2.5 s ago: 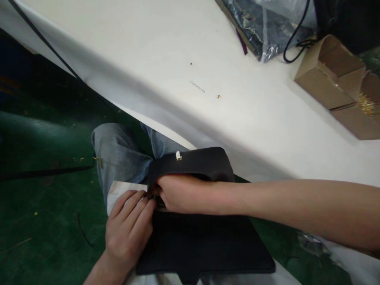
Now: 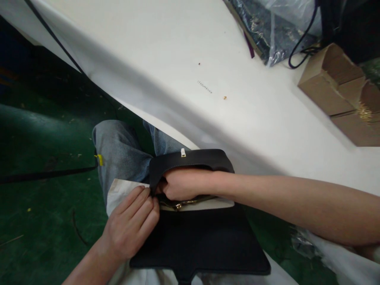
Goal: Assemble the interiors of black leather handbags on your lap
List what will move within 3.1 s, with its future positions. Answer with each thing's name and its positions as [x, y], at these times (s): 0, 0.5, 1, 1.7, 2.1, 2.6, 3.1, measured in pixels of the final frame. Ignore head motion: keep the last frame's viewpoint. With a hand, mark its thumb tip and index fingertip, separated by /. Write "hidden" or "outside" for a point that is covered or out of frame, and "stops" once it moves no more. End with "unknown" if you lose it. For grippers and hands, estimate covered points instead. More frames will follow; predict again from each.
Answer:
black leather handbag with turn-lock clasp: [197, 212] [197, 210] [205, 216] [227, 233] [227, 240] [226, 235] [210, 241]
left hand: [156, 214]/[160, 206] [158, 216]/[163, 210] [159, 214]/[165, 212] [169, 211]/[176, 216] [168, 222]/[177, 238] [164, 224]/[180, 227] [143, 182]/[148, 185]

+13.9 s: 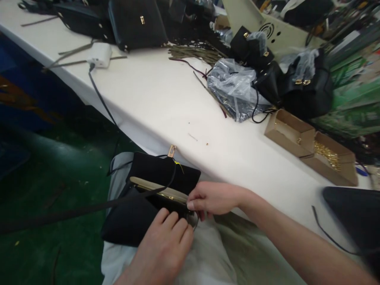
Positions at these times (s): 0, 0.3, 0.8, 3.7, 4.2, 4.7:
black leather handbag with beige zip pocket: [148, 202] [148, 201] [148, 203] [213, 99] [208, 107] [204, 114]
left hand: [190, 232]/[191, 238] [191, 231]/[193, 235] [192, 223]/[188, 233] unknown
right hand: [189, 208]/[199, 216] [188, 211]/[196, 220] [196, 219]/[197, 220] [249, 136]/[245, 137] [366, 26]/[350, 42] [357, 42]/[340, 53]

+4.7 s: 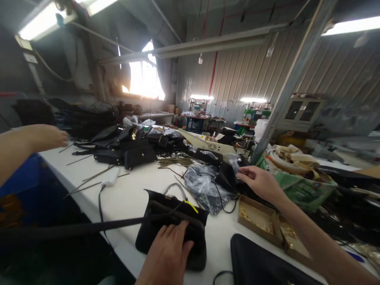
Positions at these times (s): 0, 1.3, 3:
black leather handbag with beige zip pocket: [172, 230] outside outside
left hand: [186, 242]/[189, 224] outside unknown
right hand: [236, 175]/[237, 175] outside outside

